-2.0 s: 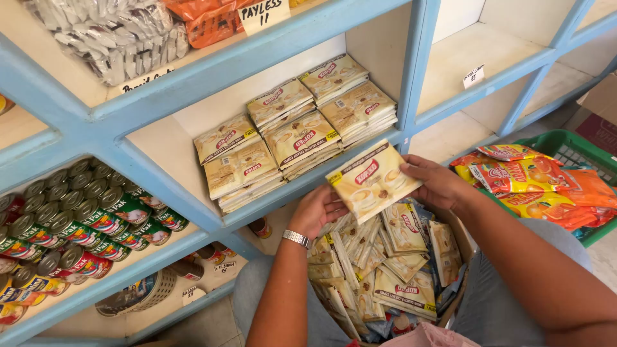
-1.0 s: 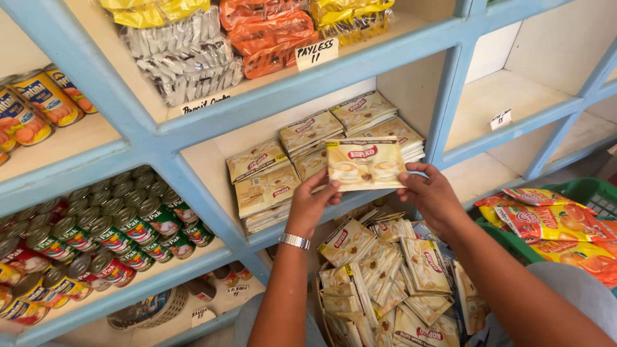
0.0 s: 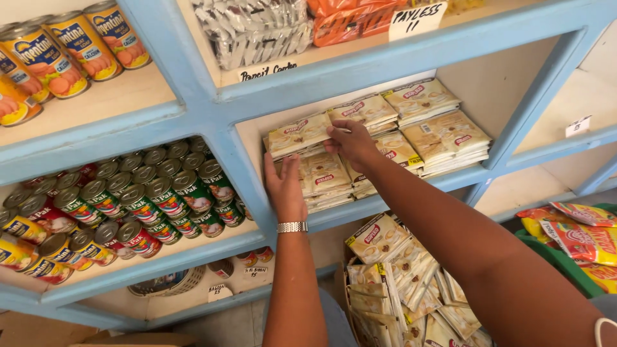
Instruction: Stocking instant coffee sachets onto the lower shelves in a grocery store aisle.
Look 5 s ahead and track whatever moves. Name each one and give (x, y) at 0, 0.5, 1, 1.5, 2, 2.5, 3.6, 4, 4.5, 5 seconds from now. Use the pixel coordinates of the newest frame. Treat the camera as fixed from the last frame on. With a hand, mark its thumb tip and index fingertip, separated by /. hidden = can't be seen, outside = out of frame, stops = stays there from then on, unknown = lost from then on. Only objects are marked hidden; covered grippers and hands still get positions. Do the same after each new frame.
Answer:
cream Kopiko coffee sachet strip: outside outside outside outside outside (494, 303) (450, 253) (455, 248) (481, 236) (463, 236)
left hand: (296, 159)/(271, 152) (300, 154)/(272, 149) (295, 154)/(272, 150) (289, 153)/(272, 146) (369, 172)/(357, 148) (432, 245)/(440, 233) (428, 260)/(424, 251) (429, 245)/(417, 225) (450, 269)/(448, 232) (408, 233)/(412, 224)
right hand: (330, 127)/(331, 123) (319, 149)/(319, 131) (325, 160)/(323, 140) (351, 154)/(347, 125) (443, 210)/(430, 189) (472, 270)/(454, 264) (446, 238)/(440, 226) (450, 237)/(444, 229) (469, 212)/(461, 219) (472, 231)/(464, 210)

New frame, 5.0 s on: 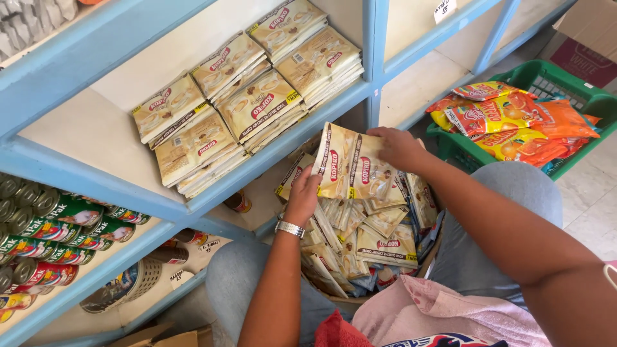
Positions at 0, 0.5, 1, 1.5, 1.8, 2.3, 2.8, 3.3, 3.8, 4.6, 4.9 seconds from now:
cream Kopiko coffee sachet strip: (351, 165) (343, 176) (348, 184) (362, 166) (359, 171) (365, 163) (340, 177) (348, 167) (341, 139) (254, 119) (201, 134)
left hand: (319, 175)/(322, 164) (305, 173)/(307, 156) (321, 186)/(326, 171) (328, 169)/(333, 162) (325, 169)/(329, 171) (344, 179)/(342, 170) (325, 179)/(327, 177) (339, 174)/(349, 174) (329, 170)/(331, 168) (249, 160)/(239, 146) (202, 167)/(192, 158)
right hand: (377, 154)/(368, 136) (368, 160)/(364, 151) (369, 158)/(361, 152) (377, 132)/(379, 137) (371, 141)/(367, 137) (381, 127)/(379, 133) (356, 169)/(352, 148) (361, 172)/(357, 149) (373, 137)/(372, 123) (309, 116)/(310, 100) (257, 119)/(260, 108)

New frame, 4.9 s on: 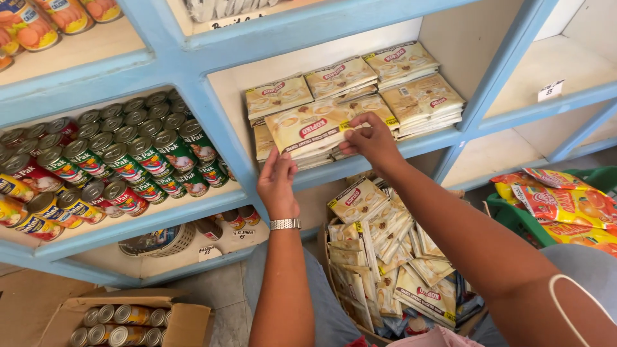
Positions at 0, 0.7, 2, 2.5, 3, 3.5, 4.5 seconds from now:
cream Kopiko coffee sachet strip: (308, 128) (286, 129) (294, 127) stops
cream Kopiko coffee sachet strip: (428, 242) (428, 242) (428, 242) (428, 242) (421, 214) (417, 211) (425, 200)
left hand: (289, 157)/(280, 147) (275, 161)/(268, 159) (289, 162)/(285, 152) (369, 180)/(369, 174) (385, 192)/(386, 182) (384, 197)/(385, 187) (384, 186)/(379, 182)
right hand: (349, 131)/(353, 123) (323, 135)/(325, 129) (362, 168)/(349, 150) (422, 198)/(414, 188) (410, 250)/(409, 213) (423, 227)/(411, 220) (460, 178)/(453, 169)

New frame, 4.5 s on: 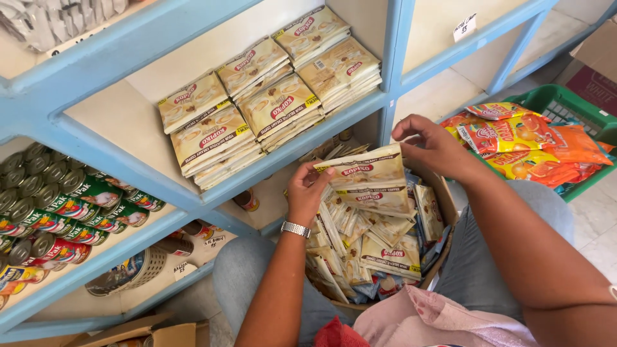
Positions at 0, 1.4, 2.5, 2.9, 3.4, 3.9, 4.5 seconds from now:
cream Kopiko coffee sachet strip: (368, 178) (373, 178) (373, 190) (375, 193) (373, 193) (369, 185) (390, 171)
left hand: (332, 170)/(327, 166) (340, 174)/(336, 161) (354, 183)/(353, 171) (358, 184)/(357, 173) (358, 184)/(357, 174) (345, 176)/(343, 171) (369, 191)/(364, 173)
right hand: (400, 146)/(391, 139) (388, 154)/(385, 145) (378, 171)/(375, 168) (379, 175)/(375, 170) (376, 178)/(372, 172) (373, 183)/(362, 156) (422, 114)/(415, 105)

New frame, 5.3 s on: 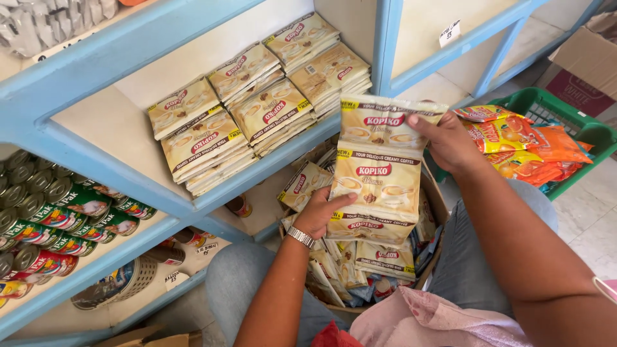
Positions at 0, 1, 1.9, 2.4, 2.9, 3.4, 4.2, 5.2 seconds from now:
cream Kopiko coffee sachet strip: (379, 171) (360, 187) (337, 176) (341, 161) (340, 158) (342, 150) (327, 123) (262, 108)
left hand: (353, 198)/(357, 191) (343, 187)/(323, 152) (315, 164)/(310, 164) (319, 171)/(315, 158) (320, 173)/(311, 159) (322, 171)/(307, 148) (308, 149)/(290, 134) (270, 149)/(256, 128)
right hand: (414, 118)/(408, 108) (382, 171)/(370, 160) (362, 175)/(353, 154) (369, 151)/(364, 149) (359, 160)/(367, 142) (365, 159)/(363, 131) (368, 115)/(377, 108) (312, 117)/(306, 96)

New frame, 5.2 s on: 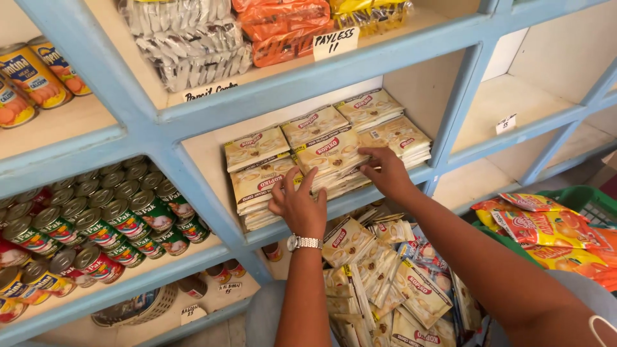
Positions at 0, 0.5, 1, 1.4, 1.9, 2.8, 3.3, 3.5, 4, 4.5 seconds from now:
cream Kopiko coffee sachet strip: (420, 293) (420, 293) (420, 293) (420, 293) (415, 271) (408, 259) (424, 233) (437, 227) (425, 226) (411, 211)
left hand: (323, 190)/(316, 170) (321, 188)/(317, 170) (322, 185)/(314, 165) (343, 186)/(344, 168) (377, 227)/(385, 220) (369, 235)/(375, 225) (373, 251)/(373, 217) (379, 244)/(380, 232) (351, 211)/(375, 216) (361, 216)/(362, 200)
right hand: (364, 167)/(361, 149) (362, 173)/(359, 149) (369, 173)/(368, 146) (414, 222)/(412, 202) (398, 282)/(391, 252) (422, 260)/(411, 264) (429, 216)/(416, 210) (441, 206)/(430, 194) (433, 225)/(416, 212) (421, 225)/(411, 213)

